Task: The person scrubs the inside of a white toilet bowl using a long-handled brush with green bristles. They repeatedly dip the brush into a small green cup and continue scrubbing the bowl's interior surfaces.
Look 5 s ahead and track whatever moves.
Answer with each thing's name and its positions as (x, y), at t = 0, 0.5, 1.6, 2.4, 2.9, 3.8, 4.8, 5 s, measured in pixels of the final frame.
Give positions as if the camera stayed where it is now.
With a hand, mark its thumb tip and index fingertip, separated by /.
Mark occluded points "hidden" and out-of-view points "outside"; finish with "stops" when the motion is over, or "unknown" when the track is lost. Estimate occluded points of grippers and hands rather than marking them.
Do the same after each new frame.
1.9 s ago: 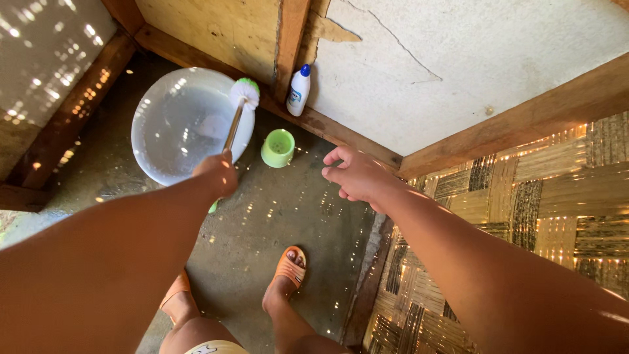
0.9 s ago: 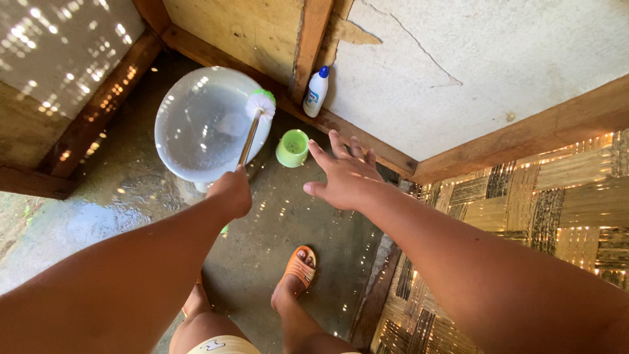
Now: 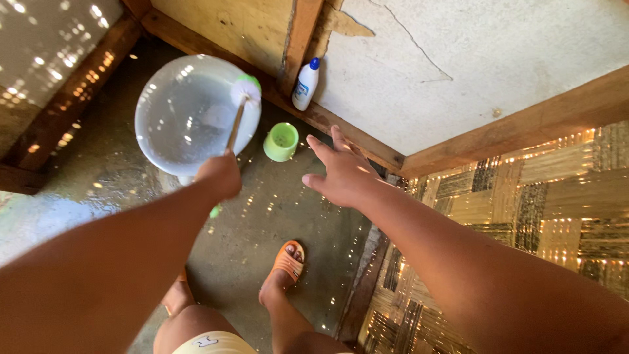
long-handled green and white toilet brush: (235, 130) (236, 134) (231, 119) (229, 142) (225, 113) (231, 134) (228, 129) (221, 113)
left hand: (232, 161)/(226, 155) (233, 178)/(220, 164) (230, 157)/(221, 148) (222, 191)/(214, 167) (223, 155)/(216, 134) (228, 189)/(223, 164) (225, 173)/(216, 155) (225, 153)/(220, 131)
right hand: (307, 179)/(311, 134) (313, 181)/(318, 138) (317, 190)/(320, 146) (322, 197)/(326, 155) (317, 195)/(323, 153) (326, 199)/(331, 158) (318, 200)/(321, 158) (317, 197)/(320, 154)

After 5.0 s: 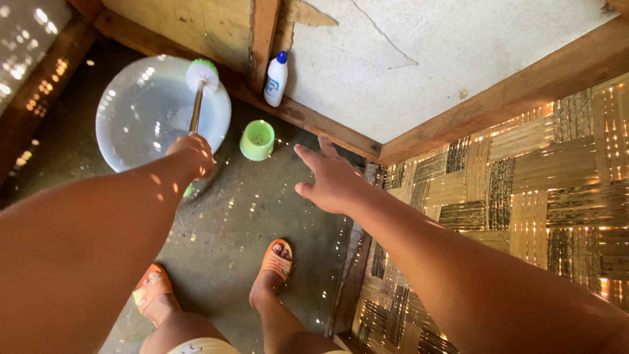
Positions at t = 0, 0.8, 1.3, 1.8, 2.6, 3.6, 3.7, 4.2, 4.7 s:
long-handled green and white toilet brush: (196, 115) (205, 125) (210, 90) (214, 109) (230, 144) (229, 161) (230, 162) (245, 193) (268, 158)
left hand: (204, 156)/(197, 133) (210, 163)/(211, 146) (223, 128)/(224, 110) (236, 139)/(231, 120) (245, 197)/(247, 182) (256, 191)/(263, 164) (252, 198)/(257, 163) (174, 165)/(159, 126) (140, 146)/(117, 95)
right hand: (300, 189)/(300, 146) (303, 199)/(303, 156) (249, 217)/(254, 171) (230, 196)/(250, 183) (242, 211)/(261, 186) (267, 193)/(279, 190) (271, 193)/(282, 192) (287, 226)/(282, 198) (302, 192)/(304, 173)

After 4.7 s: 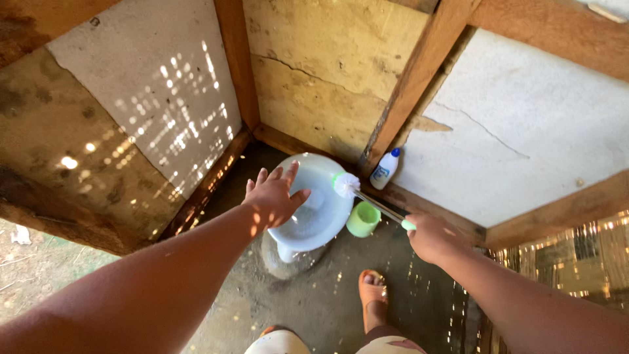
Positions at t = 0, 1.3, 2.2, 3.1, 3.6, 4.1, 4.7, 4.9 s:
long-handled green and white toilet brush: (379, 206) (394, 144) (348, 133) (333, 143) (313, 160) (316, 179) (312, 183) (312, 174)
left hand: (308, 193)/(293, 162) (338, 172)/(308, 149) (328, 172)/(300, 149) (316, 191)/(285, 173) (306, 202)/(272, 187) (304, 208)/(270, 191) (303, 213)/(268, 198) unknown
right hand: (410, 234)/(408, 220) (443, 145)/(421, 140) (393, 131)/(373, 127) (371, 148)/(361, 149) (348, 152)/(335, 154) (359, 167)/(340, 169) (355, 177)/(334, 173) (350, 166)/(334, 162)

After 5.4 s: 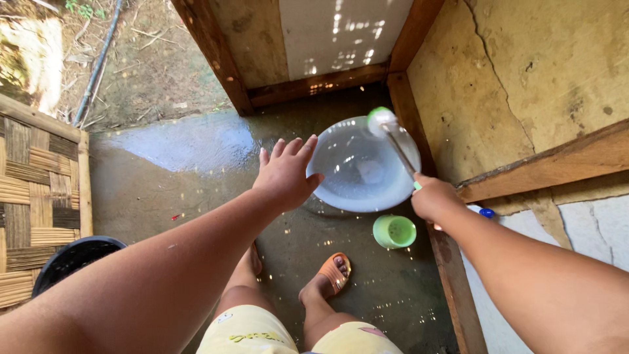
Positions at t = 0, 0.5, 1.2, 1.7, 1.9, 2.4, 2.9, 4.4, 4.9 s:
long-handled green and white toilet brush: (401, 155) (369, 163) (353, 203) (334, 205) (322, 230) (324, 200) (362, 158) (402, 168) (422, 193)
left hand: (321, 176)/(313, 132) (317, 176)/(310, 132) (291, 170)/(298, 125) (283, 170)/(296, 127) (280, 173)/(294, 130) (271, 173)/(286, 131) (270, 170)/(284, 128) (263, 168)/(275, 125) (266, 167)/(278, 126)
right hand: (417, 195)/(415, 173) (401, 200)/(394, 179) (379, 257)/(376, 229) (343, 257)/(350, 230) (331, 297)/(338, 267) (327, 258)/(338, 228) (365, 207)/(373, 182) (395, 214)/(408, 190) (419, 244)/(434, 220)

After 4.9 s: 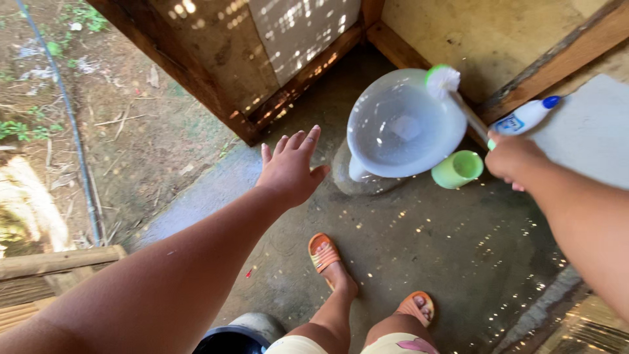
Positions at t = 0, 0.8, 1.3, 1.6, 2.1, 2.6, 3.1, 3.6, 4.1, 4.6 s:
long-handled green and white toilet brush: (469, 115) (484, 128) (482, 139) (475, 138) (444, 108) (390, 161) (390, 141) (399, 189) (467, 222) (435, 228)
left hand: (327, 171)/(315, 127) (336, 170)/(325, 126) (338, 169)/(328, 125) (339, 168)/(329, 124) (332, 168)/(321, 124) (330, 173)/(316, 129) (340, 190)/(321, 146) (354, 212)/(330, 168) (365, 221)/(341, 176) (380, 196)/(370, 144)
right hand: (496, 161)/(492, 133) (500, 170)/(502, 145) (497, 188)/(503, 162) (485, 183)/(491, 159) (475, 152)/(470, 124) (425, 210)/(417, 180) (433, 189)/(417, 160) (463, 229)/(434, 203) (535, 275)/(509, 243) (468, 278)/(460, 255)

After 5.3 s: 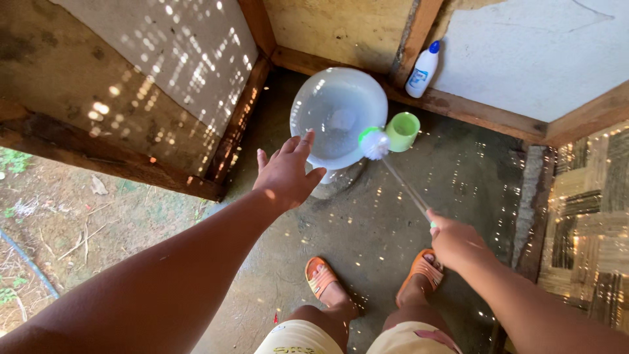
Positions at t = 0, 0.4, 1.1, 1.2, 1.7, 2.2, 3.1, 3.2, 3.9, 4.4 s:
long-handled green and white toilet brush: (406, 187) (421, 136) (427, 127) (426, 150) (416, 121) (418, 95) (419, 151) (420, 151) (424, 145) (418, 167)
left hand: (323, 171)/(308, 129) (326, 166)/(310, 124) (322, 169)/(304, 129) (319, 170)/(302, 130) (319, 168)/(303, 129) (319, 171)/(304, 132) (315, 176)/(300, 138) (316, 174)/(300, 137) (314, 174)/(297, 137) (311, 175)/(293, 138)
right hand: (437, 230)/(433, 212) (449, 176)/(444, 155) (456, 170)/(449, 147) (458, 192)/(451, 169) (443, 163)/(441, 144) (440, 129)/(437, 107) (442, 196)/(441, 170) (444, 198)/(444, 173) (452, 184)/(449, 161) (451, 215)/(445, 189)

